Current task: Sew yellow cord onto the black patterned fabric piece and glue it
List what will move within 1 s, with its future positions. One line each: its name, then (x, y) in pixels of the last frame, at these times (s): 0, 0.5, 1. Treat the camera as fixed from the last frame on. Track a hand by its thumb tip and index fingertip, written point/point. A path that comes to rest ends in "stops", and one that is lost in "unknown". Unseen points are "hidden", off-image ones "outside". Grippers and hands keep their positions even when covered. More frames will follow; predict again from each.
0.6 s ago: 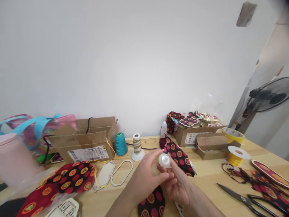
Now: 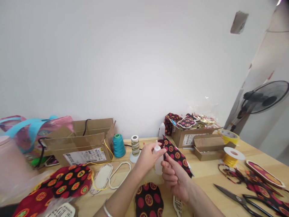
left hand: (165, 149)/(163, 144) (169, 160)/(162, 142) (139, 179)/(140, 176)
right hand: (166, 154)/(164, 164) (182, 142)/(183, 157) outside

